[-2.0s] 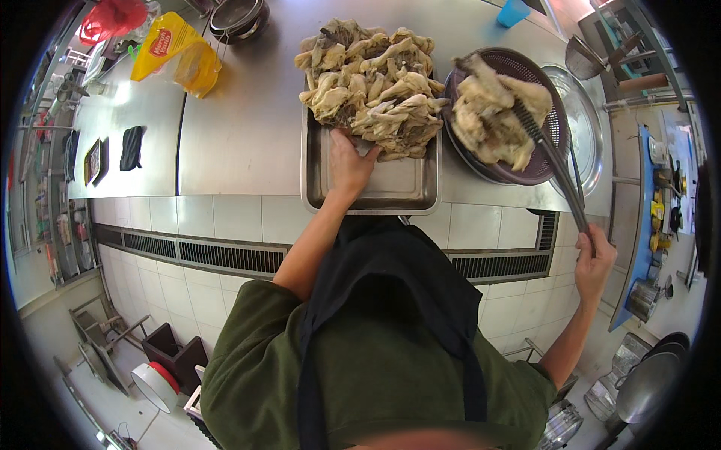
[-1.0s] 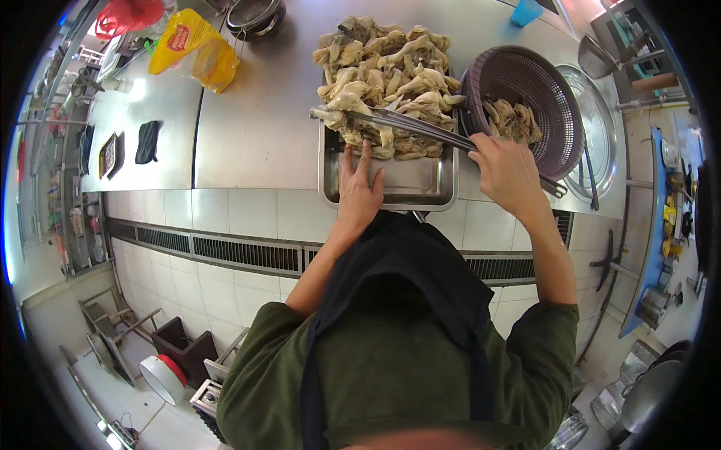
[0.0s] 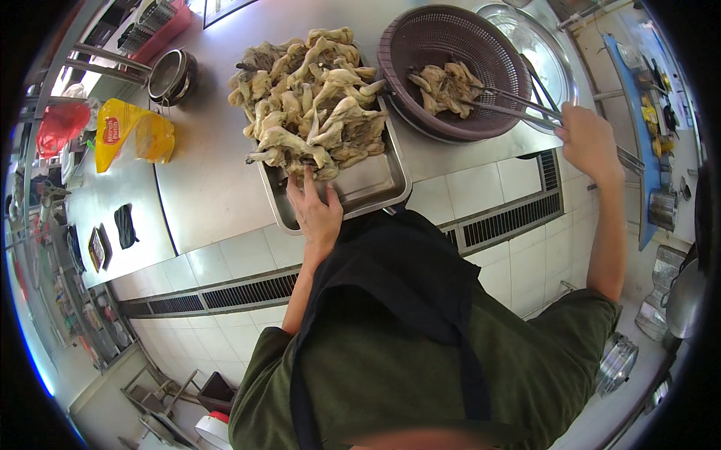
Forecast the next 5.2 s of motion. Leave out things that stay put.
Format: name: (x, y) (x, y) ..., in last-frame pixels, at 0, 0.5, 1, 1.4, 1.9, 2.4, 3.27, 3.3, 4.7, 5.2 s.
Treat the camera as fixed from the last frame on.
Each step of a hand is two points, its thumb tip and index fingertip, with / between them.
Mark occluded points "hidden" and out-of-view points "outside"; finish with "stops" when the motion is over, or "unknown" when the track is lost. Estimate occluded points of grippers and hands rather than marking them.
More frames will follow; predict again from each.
long metal tongs: (546, 118) (544, 83) (531, 67) (507, 73) (510, 89) (507, 86) (523, 92) (524, 92) (509, 233) (490, 240)
pale boiled chicken: (447, 89) (447, 89) (446, 89) (422, 91) (413, 81) (416, 68) (435, 43) (436, 41) (358, 148) (358, 146)
left hand: (329, 186)/(307, 166) (324, 187)/(306, 170) (357, 174)/(346, 155) (435, 140)/(432, 116) (433, 138)/(428, 116) (456, 95)/(414, 78) (431, 43)/(420, 36) (430, 39)/(419, 31) (339, 127)/(346, 117) (337, 173)/(328, 161)
right hand: (563, 131)/(569, 120) (571, 102)/(576, 90) (559, 68)/(554, 56) (543, 74)/(542, 59) (528, 99)/(532, 88) (531, 89)/(544, 98) (559, 110)/(568, 119) (561, 113)/(569, 122) (523, 273)/(525, 284) (498, 274)/(506, 274)

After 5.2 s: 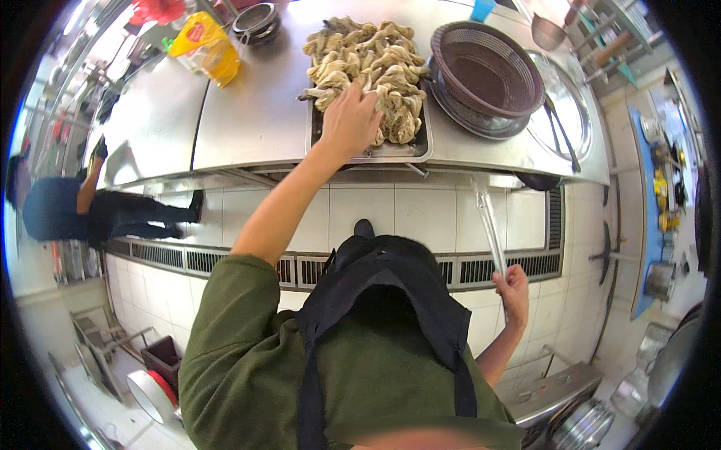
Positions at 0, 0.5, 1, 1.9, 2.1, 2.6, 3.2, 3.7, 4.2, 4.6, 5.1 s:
long metal tongs: (492, 238) (460, 271) (369, 251) (196, 230) (163, 233) (130, 226) (97, 195) (122, 153) (124, 113) (129, 82) (135, 56)
left hand: (376, 116)/(372, 104) (297, 300)/(292, 300) (293, 363)/(293, 366) (216, 343)/(219, 344) (215, 337)/(218, 337) (125, 308)/(127, 309) (114, 257)/(116, 259) (85, 193)/(87, 195) (91, 129)/(91, 128) (92, 92)/(93, 92) (103, 57)/(104, 56)
right hand: (496, 274)/(503, 277) (459, 279)/(460, 279) (379, 265)/(383, 267) (204, 234)/(206, 233) (169, 230)/(171, 229) (134, 229)/(136, 226) (100, 196)/(102, 194) (120, 159)/(122, 159) (122, 120)/(123, 119) (126, 87)/(127, 86) (139, 62)/(139, 62)

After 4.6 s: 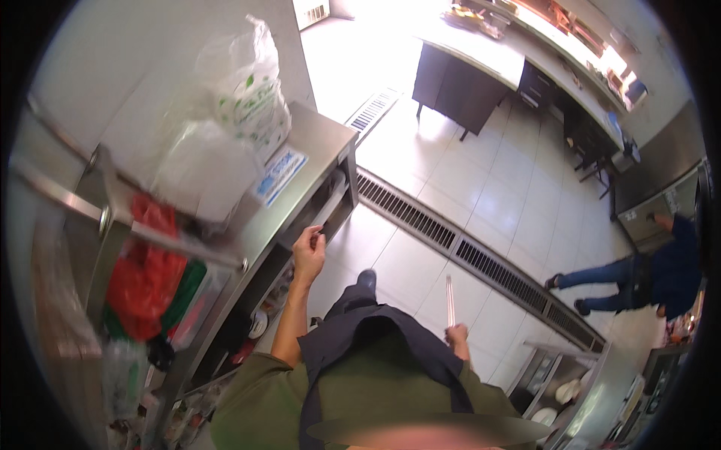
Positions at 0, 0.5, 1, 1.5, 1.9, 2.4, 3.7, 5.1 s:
long metal tongs: (451, 307) (451, 178) (441, 93) (353, 65) (298, 55) (221, 84) (121, 161) (64, 225)
left hand: (322, 236)/(321, 229) (390, 82)/(390, 76) (325, 62)/(321, 60) (265, 35)/(261, 34) (217, 64)/(213, 66) (157, 105)/(154, 108) (64, 202)/(63, 204) (43, 261)/(43, 263)
right hand: (447, 330)/(450, 330) (470, 236)/(471, 237) (447, 102)/(449, 102) (370, 78)/(373, 79) (304, 54)/(307, 54) (230, 79)/(232, 78) (123, 156)/(124, 155) (66, 225)/(66, 223)

